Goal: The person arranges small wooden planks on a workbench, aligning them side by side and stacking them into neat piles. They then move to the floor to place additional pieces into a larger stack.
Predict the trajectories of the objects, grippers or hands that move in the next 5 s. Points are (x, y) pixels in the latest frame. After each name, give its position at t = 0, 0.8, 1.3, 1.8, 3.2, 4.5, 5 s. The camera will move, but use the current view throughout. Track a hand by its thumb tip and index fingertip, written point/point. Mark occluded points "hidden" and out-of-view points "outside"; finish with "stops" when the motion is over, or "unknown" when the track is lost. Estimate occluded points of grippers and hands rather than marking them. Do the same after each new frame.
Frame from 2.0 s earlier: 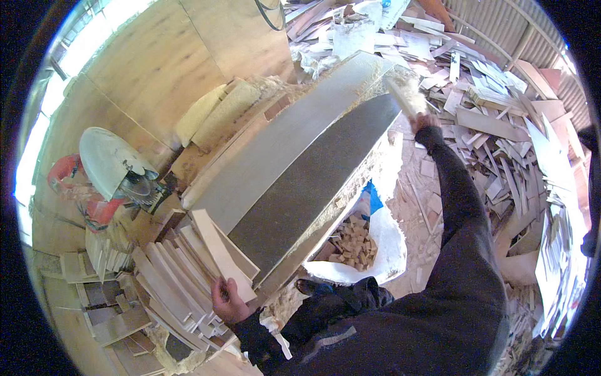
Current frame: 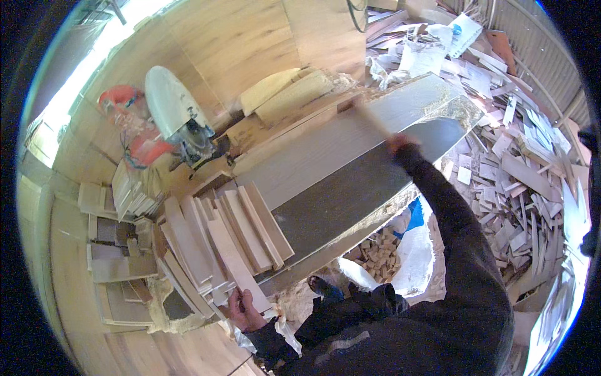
pale wooden plank: (235, 263) (249, 253) (260, 244) (288, 210) (265, 231) (263, 230) (305, 170)
light wooden plank: (374, 122) (431, 102) (460, 124) (436, 138) (327, 204) (369, 182) (324, 160)
left hand: (247, 290)/(239, 285) (258, 283)/(251, 277) (258, 277)/(253, 269) (278, 252)/(273, 241) (262, 265)/(256, 257) (266, 254)/(261, 247) (312, 181)/(309, 184)
right hand: (387, 144)/(391, 143) (426, 128)/(431, 128) (451, 143)/(454, 146) (456, 153)/(463, 155) (353, 217)/(365, 214) (398, 192)/(405, 199) (344, 178)/(344, 170)

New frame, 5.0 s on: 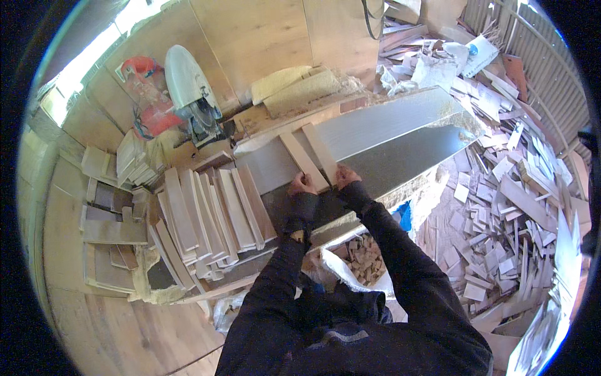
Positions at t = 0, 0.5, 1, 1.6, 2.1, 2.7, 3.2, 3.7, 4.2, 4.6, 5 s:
brownish wooden plank: (256, 202) (256, 202) (256, 202) (255, 193) (257, 191) (331, 148) (325, 151) stops
small bunch of wooden planks: hidden hidden hidden (235, 199) (218, 197) (281, 169) (288, 167) (273, 165) (279, 165) (271, 168) (294, 185)
left hand: (308, 172)/(304, 175) (314, 176)/(313, 179) (307, 179)/(305, 180) (258, 220)/(238, 210) (237, 222)/(209, 213) (288, 181)/(267, 178) (290, 172)/(271, 169) (279, 177)/(264, 175) (281, 172)/(274, 170) (273, 183)/(268, 178) (191, 226)/(171, 221)
right hand: (338, 173)/(339, 166) (336, 178)/(333, 169) (331, 174)/(331, 168) (262, 218)/(273, 205) (256, 225)/(268, 204) (337, 170)/(345, 155) (322, 180)/(325, 160) (302, 206)/(297, 191) (335, 172)/(343, 154) (294, 201)/(298, 182) (302, 223)/(313, 205)

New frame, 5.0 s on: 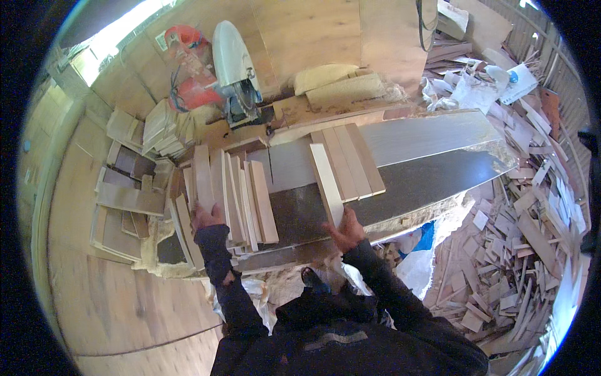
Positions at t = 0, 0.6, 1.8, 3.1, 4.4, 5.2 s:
pale narrow wooden plank: (204, 182) (303, 179) (383, 149) (384, 153) (383, 133) (383, 133)
bundle of wooden planks: hidden hidden hidden (208, 200) (315, 173) (327, 160)
left hand: (213, 207)/(193, 198) (296, 216)/(304, 217) (239, 228)/(227, 219) (220, 236)/(194, 226) (311, 210)/(311, 205) (326, 178)/(312, 171)
right hand: (328, 223)/(342, 207) (318, 223)/(317, 206) (388, 165)/(395, 156) (365, 189)/(375, 176) (319, 210)/(334, 183) (336, 173)/(350, 156)

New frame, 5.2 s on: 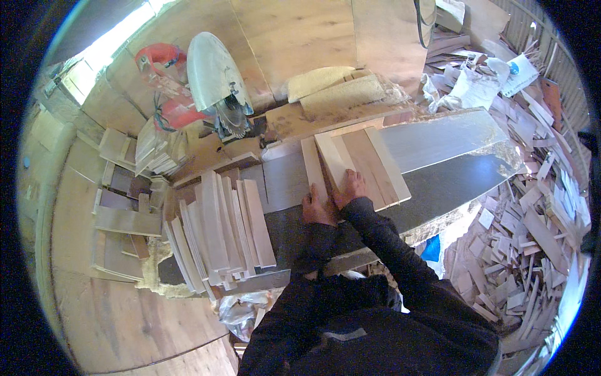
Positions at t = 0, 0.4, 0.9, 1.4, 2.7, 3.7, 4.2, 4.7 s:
bundle of wooden planks: (324, 174) (303, 177) (300, 186) stops
narrow wooden plank: hidden (310, 169) (312, 165) (391, 169) (421, 169) (423, 183) stops
left hand: (325, 192)/(309, 185) (313, 204)/(293, 192) (306, 209)/(294, 200) (327, 235)/(311, 203) (326, 234)/(316, 209) stops
right hand: (334, 188)/(348, 169) (316, 195)/(329, 180) (312, 197)/(326, 181) (384, 200)/(401, 182) (418, 195)/(427, 182) (363, 199)/(368, 184) (344, 206)/(352, 193) (340, 212)/(348, 197)

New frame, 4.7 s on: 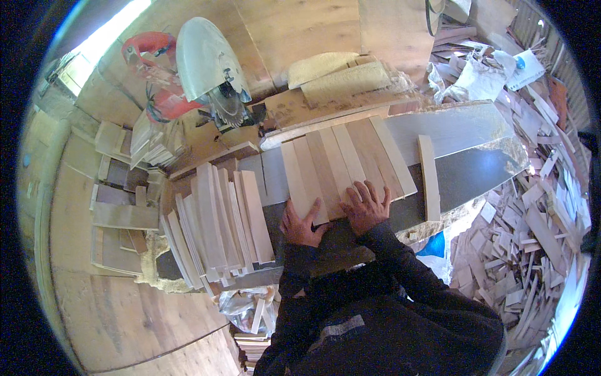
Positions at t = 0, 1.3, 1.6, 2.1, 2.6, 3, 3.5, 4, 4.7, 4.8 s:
bundle of wooden planks: (303, 180) (285, 172) (278, 172) (321, 163) (333, 159) (332, 167) stops
left hand: (330, 225)/(318, 202) (272, 204)/(268, 192) (267, 214)/(264, 200) (364, 204)/(341, 188) (361, 196)/(351, 182) (340, 200)/(337, 184) (353, 208)/(341, 186) (353, 213)/(344, 188) (359, 215)/(353, 187) (358, 217)/(352, 187)
right hand: (343, 205)/(351, 189) (318, 219)/(312, 198) (325, 200)/(331, 176) (381, 199)/(386, 179) (379, 203)/(378, 183) (365, 209)/(367, 189) (365, 213)/(370, 195) (362, 211)/(366, 195) (375, 204)/(372, 189) (376, 204)/(372, 189)

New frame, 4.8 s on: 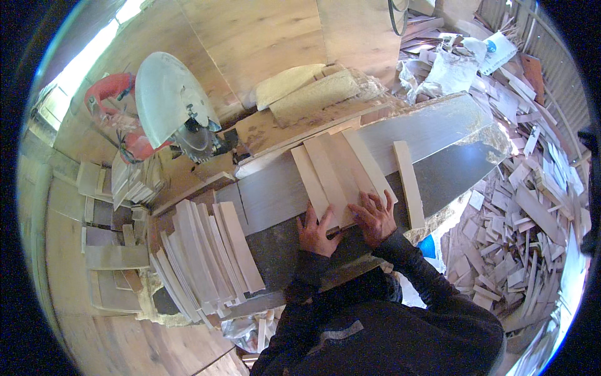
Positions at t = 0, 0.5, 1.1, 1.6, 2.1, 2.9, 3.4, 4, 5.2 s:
bundle of wooden planks: (313, 185) (312, 188) (314, 186) (316, 185) (316, 181) (289, 198) (245, 224) stops
narrow wooden plank: (408, 184) (408, 184) (408, 184) (393, 152) (360, 167) (361, 171) (369, 170) stops
thin wooden plank: hidden hidden hidden hidden hidden hidden (194, 250) (290, 187) (318, 189)
left hand: (342, 233)/(331, 205) (343, 233)/(331, 206) (350, 231)/(331, 198) (348, 229)/(331, 197) (345, 229)/(324, 200) (290, 240)/(281, 224) (209, 278)/(194, 272) (306, 221)/(294, 211) (214, 263)/(195, 259)
right hand: (357, 218)/(352, 205) (359, 223)/(353, 207) (365, 214)/(370, 186) (398, 189)/(402, 173) (375, 191)/(375, 174) (375, 209)/(376, 196) (387, 199)/(387, 188) (392, 207)/(396, 193) (352, 243)/(347, 225)

